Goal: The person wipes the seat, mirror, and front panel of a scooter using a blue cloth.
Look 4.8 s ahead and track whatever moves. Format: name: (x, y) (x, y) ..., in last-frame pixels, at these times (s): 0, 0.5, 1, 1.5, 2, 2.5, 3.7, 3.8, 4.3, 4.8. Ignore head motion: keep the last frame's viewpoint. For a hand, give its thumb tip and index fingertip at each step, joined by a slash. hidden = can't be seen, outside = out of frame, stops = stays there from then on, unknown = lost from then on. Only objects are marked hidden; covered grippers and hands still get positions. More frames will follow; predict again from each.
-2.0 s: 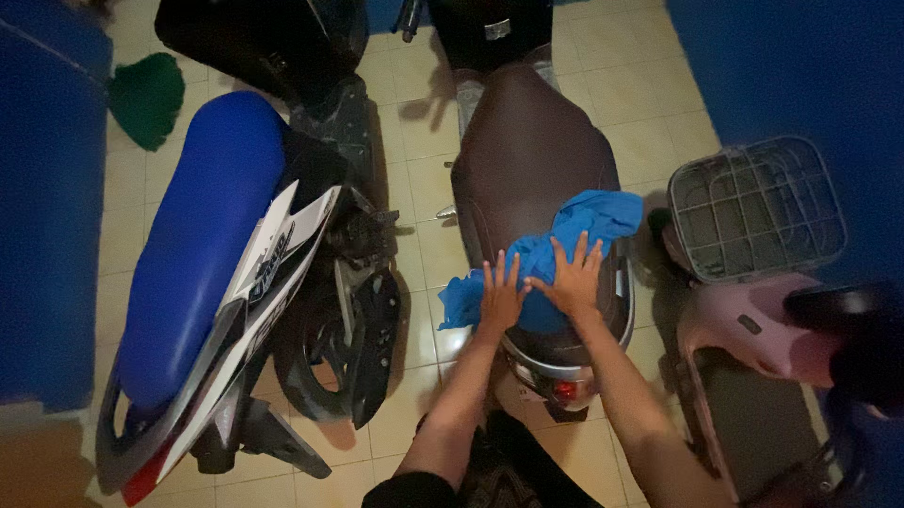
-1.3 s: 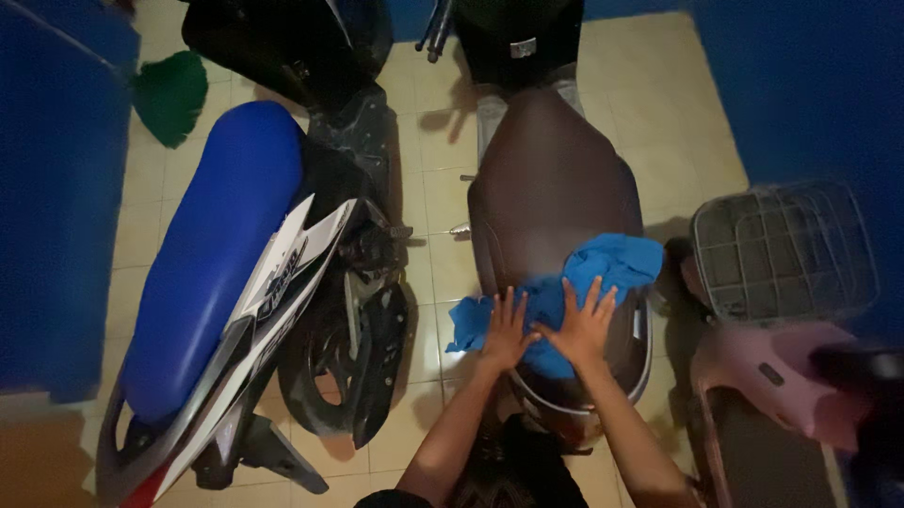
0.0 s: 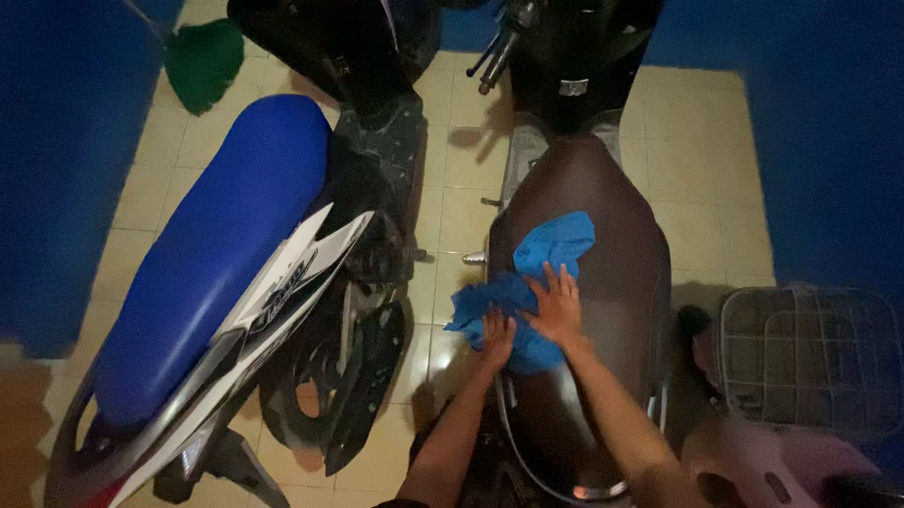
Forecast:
blue cloth: (521, 292) (540, 271) (545, 246) (537, 224) (544, 231) (578, 300) (585, 231) (587, 225) (593, 201) (589, 176)
left hand: (523, 312)/(505, 289) (509, 267)/(499, 256) (506, 235)/(500, 234) (504, 217)/(502, 216) (502, 234)/(495, 228) (582, 337)/(569, 302) (619, 268)/(605, 217) (619, 261)/(607, 210) (617, 233)/(612, 184) (604, 203)/(596, 148)
right hand: (519, 313)/(527, 275) (520, 283)/(552, 255) (519, 254)/(552, 224) (511, 230)/(540, 199) (528, 244)/(552, 214) (595, 315)/(632, 290) (616, 243)/(667, 223) (616, 238)/(665, 218) (619, 213)/(659, 205) (593, 180)/(632, 171)

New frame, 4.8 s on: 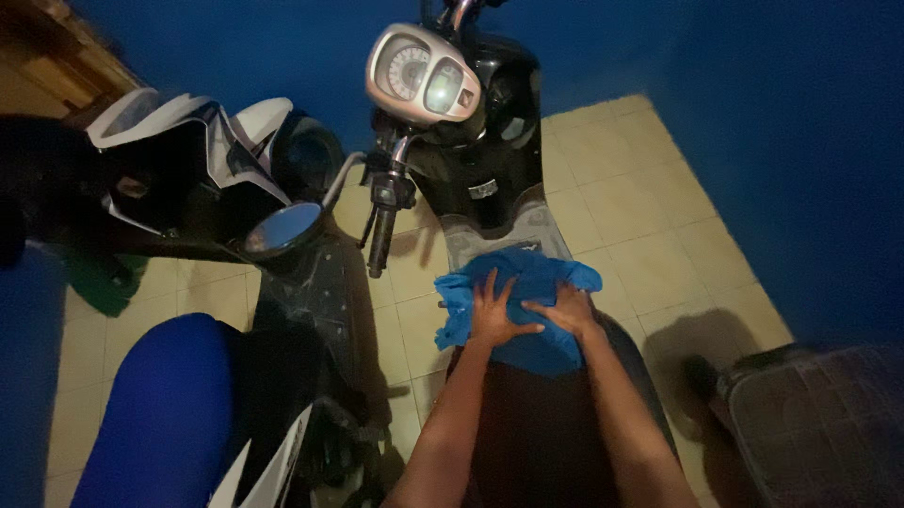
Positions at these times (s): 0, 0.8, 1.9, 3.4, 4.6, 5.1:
blue cloth: (517, 303) (497, 281) (522, 390) outside outside outside
left hand: (541, 334)/(512, 275) (522, 280)/(486, 255) (536, 437)/(497, 386) outside outside outside
right hand: (522, 307)/(559, 276) (509, 259)/(530, 252) (525, 412)/(556, 369) outside outside outside

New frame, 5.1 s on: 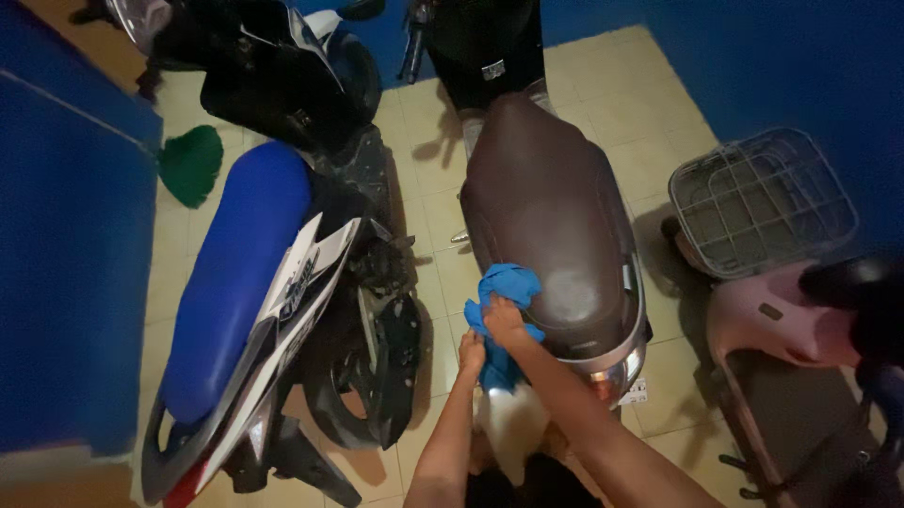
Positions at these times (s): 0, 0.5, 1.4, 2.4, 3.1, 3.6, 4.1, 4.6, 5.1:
blue cloth: (503, 313) (536, 335) (574, 343) (562, 339) (562, 348) (558, 343) (564, 343) (482, 289) (433, 216)
left hand: (482, 322)/(479, 319) (534, 368)/(533, 347) (528, 331)/(491, 323) (508, 318)/(490, 316) (518, 329)/(494, 315) (503, 309)/(482, 304) (529, 344)/(510, 320) (459, 263)/(446, 245) (441, 211)/(435, 182)
right hand: (492, 320)/(489, 307) (558, 386)/(563, 360) (611, 311)/(627, 260) (599, 321)/(617, 275) (591, 348)/(624, 305) (587, 328)/(618, 286) (558, 349)/(571, 307) (492, 264)/(487, 242) (447, 198)/(462, 156)

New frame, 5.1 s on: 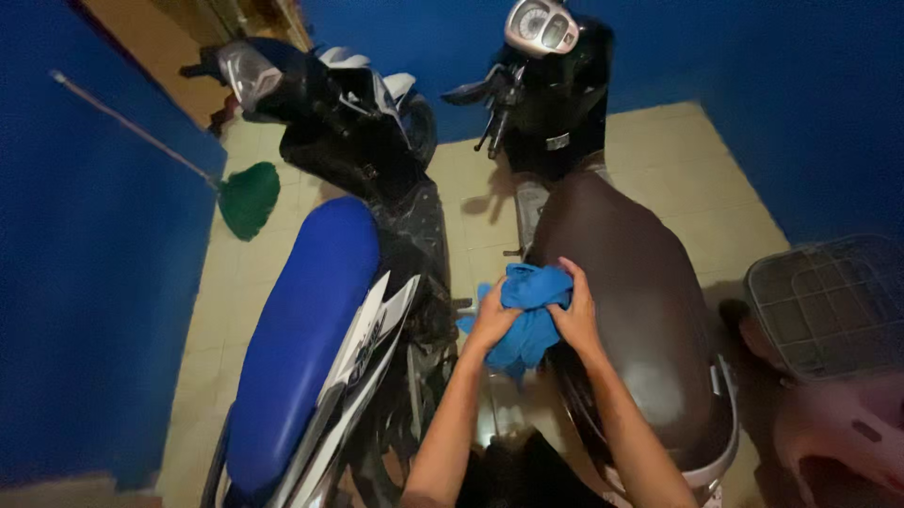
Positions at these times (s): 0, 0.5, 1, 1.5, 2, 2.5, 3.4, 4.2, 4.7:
blue cloth: (525, 313) (542, 261) (556, 201) (540, 148) (527, 133) (496, 126) (490, 145) (486, 135) (483, 144)
left hand: (532, 308)/(527, 278) (551, 228)/(535, 204) (474, 120)/(448, 140) (464, 111)/(462, 112) (491, 139)/(482, 126) (475, 103)/(475, 83) (446, 101)/(484, 98) (443, 103)/(480, 102) (438, 99)/(478, 92)
right hand: (543, 298)/(562, 259) (546, 248)/(579, 203) (565, 190)/(591, 157) (548, 131)/(570, 100) (538, 101)/(559, 77) (500, 100)/(502, 86) (499, 121)/(506, 102) (496, 114)/(502, 94) (473, 132)/(471, 106)

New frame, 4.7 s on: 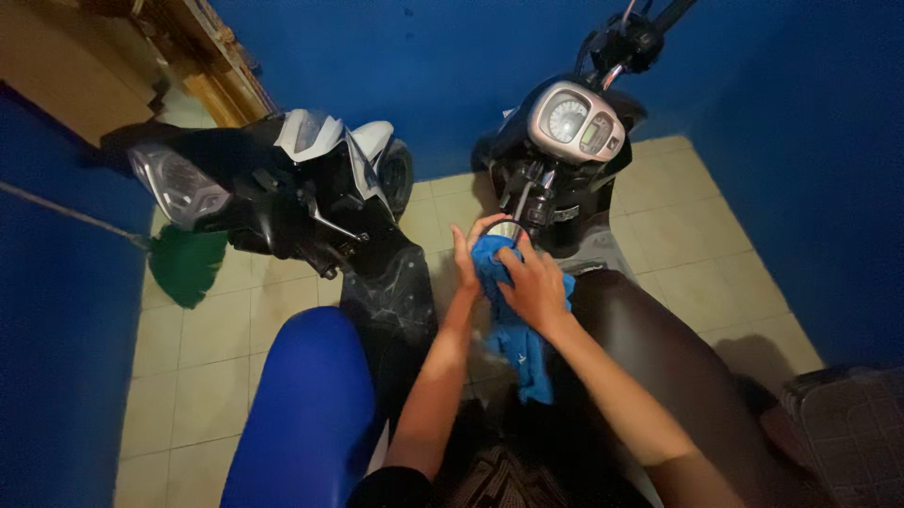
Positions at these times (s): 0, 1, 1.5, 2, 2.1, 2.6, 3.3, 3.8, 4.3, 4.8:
blue cloth: (517, 308) (515, 293) (548, 262) (533, 234) (534, 235) (531, 244) (527, 239) (529, 243) (528, 242) (518, 302)
left hand: (449, 226)/(500, 217) (499, 225)/(506, 221) (509, 219)/(505, 209) (514, 237)/(487, 219) (512, 235)/(484, 217) (507, 242)/(482, 224) (507, 237)/(493, 221) (514, 241)/(499, 224) (506, 249)/(492, 231) (506, 247)/(493, 233)
right hand: (502, 284)/(500, 257) (529, 265)/(535, 245) (551, 215)/(558, 191) (507, 185)/(516, 179) (513, 172)/(524, 167) (504, 226)/(506, 216) (512, 183)/(522, 172) (514, 200)/(521, 186) (545, 193)/(558, 186) (515, 283)/(533, 264)

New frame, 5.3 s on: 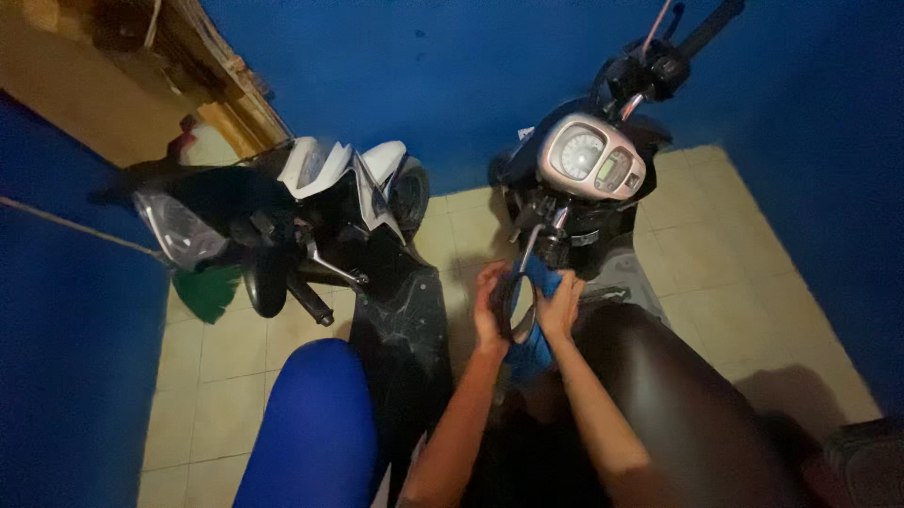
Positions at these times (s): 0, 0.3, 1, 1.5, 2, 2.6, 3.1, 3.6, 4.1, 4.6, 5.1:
blue cloth: (535, 313) (544, 325) (542, 303) (549, 303) (549, 294) (553, 300) (526, 326) (596, 294) (560, 201) (554, 212) (551, 213)
left hand: (492, 282)/(500, 268) (525, 299)/(517, 289) (531, 278)/(532, 265) (567, 307)/(564, 276) (547, 289)/(539, 258) (548, 316)/(552, 287) (529, 333)/(535, 308) (466, 275)/(464, 262) (543, 179)/(506, 136) (523, 200)/(524, 189) (527, 213)/(504, 204)
right hand: (538, 286)/(562, 271) (556, 306)/(569, 289) (540, 265)/(563, 248) (582, 292)/(595, 279) (566, 284)/(574, 264) (569, 281)/(573, 266) (548, 303)/(556, 291) (639, 253)/(648, 241) (548, 196)/(568, 152) (548, 203)/(527, 184) (548, 223)/(545, 202)

